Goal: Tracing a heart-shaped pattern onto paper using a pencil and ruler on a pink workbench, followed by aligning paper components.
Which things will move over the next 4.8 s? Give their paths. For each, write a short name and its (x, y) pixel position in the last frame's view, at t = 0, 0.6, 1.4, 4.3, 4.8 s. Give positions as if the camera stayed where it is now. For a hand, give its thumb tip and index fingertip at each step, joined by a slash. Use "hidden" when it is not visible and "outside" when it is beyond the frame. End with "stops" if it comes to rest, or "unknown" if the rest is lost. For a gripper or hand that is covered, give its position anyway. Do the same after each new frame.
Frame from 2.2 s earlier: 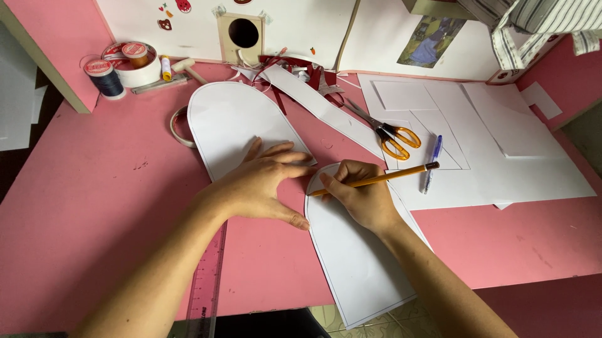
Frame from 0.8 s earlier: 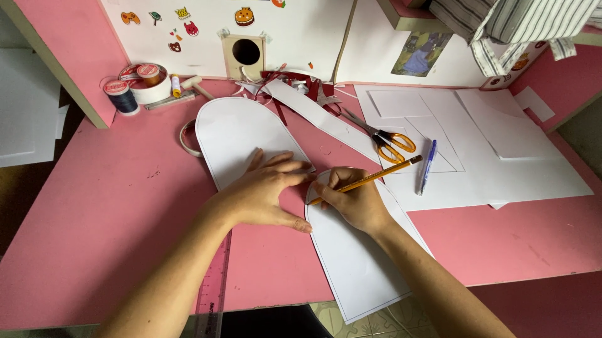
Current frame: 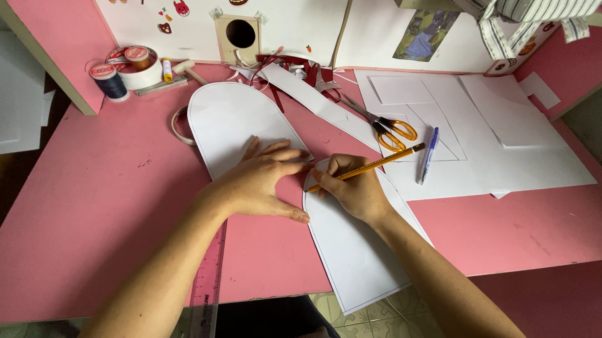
smaller arch-shaped pattern piece: (359, 244) (359, 245) (358, 245) (306, 172) (235, 166)
left hand: (314, 226)/(311, 166) (312, 225)/(312, 164) (313, 227)/(311, 167) (282, 108)/(279, 91) (212, 116)/(198, 100)

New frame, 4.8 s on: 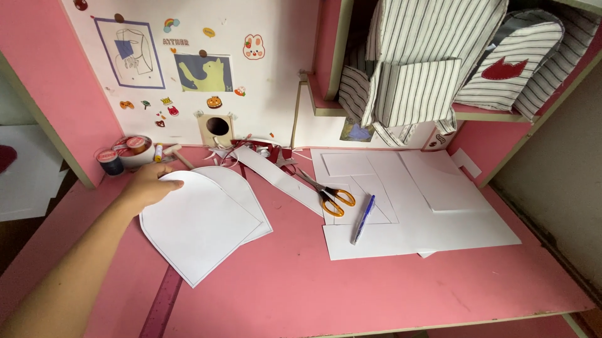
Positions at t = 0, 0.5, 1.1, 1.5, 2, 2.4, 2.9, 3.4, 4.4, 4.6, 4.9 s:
yellow pencil: hidden (393, 297) (357, 175) stops
smaller arch-shaped pattern piece: (196, 225) (203, 236) (192, 233) (192, 233) (192, 233) (192, 233) (192, 233) (192, 233) (199, 171) (214, 161) (230, 160)
long white paper strip: (280, 180) (280, 180) (280, 180) (288, 170) (231, 113) (220, 161) (272, 200) (282, 208) (258, 239) stops
left hand: (185, 185)/(177, 173) (183, 199)/(185, 176) (269, 174)/(265, 169) (290, 167)/(294, 160) (241, 123)/(243, 104) (202, 154)/(186, 134) (208, 215)/(219, 203) (174, 208)/(158, 178) (160, 152)/(163, 144) (213, 191)/(216, 165) (243, 224)/(239, 213)

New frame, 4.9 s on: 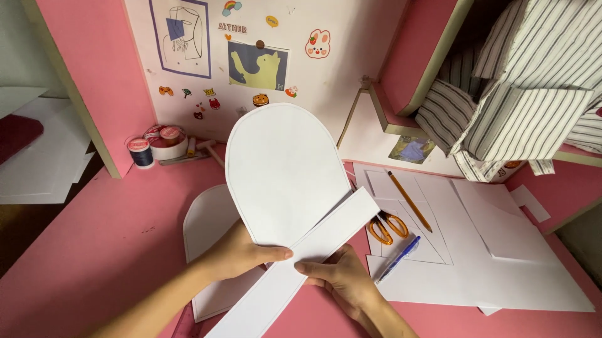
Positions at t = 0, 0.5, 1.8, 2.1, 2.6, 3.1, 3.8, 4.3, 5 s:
smaller arch-shaped pattern piece: (285, 176) (281, 160) (282, 167) (282, 168) (283, 167) (283, 167) (284, 164) (288, 164) (290, 160)
long white paper strip: (296, 263) (294, 265) (279, 272) (279, 269) (299, 260) (301, 256) (308, 249) (308, 251) (316, 249)
left hand: (290, 253)/(285, 238) (284, 228)/(287, 215) (292, 230)/(295, 209) (293, 232)/(297, 209) (293, 233)/(297, 209) (295, 242)/(292, 220) (288, 234)/(294, 214) (290, 244)/(292, 209) (291, 235)/(299, 214)
right hand: (295, 267)/(289, 251) (330, 229)/(331, 212) (326, 233)/(329, 215) (325, 233)/(328, 212) (350, 220)/(349, 208) (310, 249)/(307, 232) (314, 241)/(317, 220) (328, 230)/(330, 213) (339, 230)/(341, 210)

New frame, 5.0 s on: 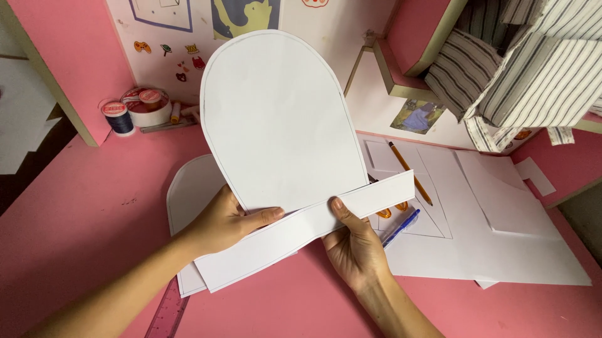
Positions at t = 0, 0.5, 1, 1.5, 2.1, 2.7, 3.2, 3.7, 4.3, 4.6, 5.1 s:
smaller arch-shaped pattern piece: (280, 124) (268, 157) (292, 194) (290, 193) (249, 186) (246, 169) (244, 170) (230, 161) (255, 172) (302, 149) (313, 135)
long white paper strip: (306, 226) (315, 234) (331, 237) (332, 232) (296, 260) stops
left hand: (282, 209)/(292, 185) (252, 169)/(257, 152) (227, 193)/(268, 172) (258, 190)/(264, 167) (206, 147)/(213, 154) (213, 146)/(220, 148) (211, 146)/(218, 147) (182, 136)/(184, 123) (217, 149)/(222, 136) (245, 176)/(238, 137) (224, 160)/(226, 140)
right hand: (335, 203)/(338, 182) (333, 200)/(340, 186) (335, 198)/(341, 189) (331, 198)/(338, 192) (364, 183)/(416, 149) unknown

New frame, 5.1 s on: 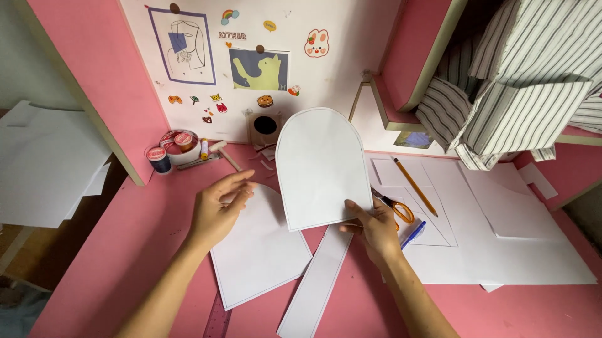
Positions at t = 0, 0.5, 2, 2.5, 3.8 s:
smaller arch-shaped pattern piece: (323, 171) (290, 198) stops
larger arch-shaped pattern piece: (256, 249) (256, 249) (240, 230) (312, 178) (280, 219)
left hand: (251, 190)/(251, 173) (317, 275)/(325, 228) (218, 305)/(243, 233) (224, 265)/(226, 226) (197, 194)/(201, 183)
right hand: (344, 201)/(348, 200) (345, 190)/(340, 180) (245, 293)/(239, 213) (360, 220)/(368, 183) (279, 270)/(265, 251)

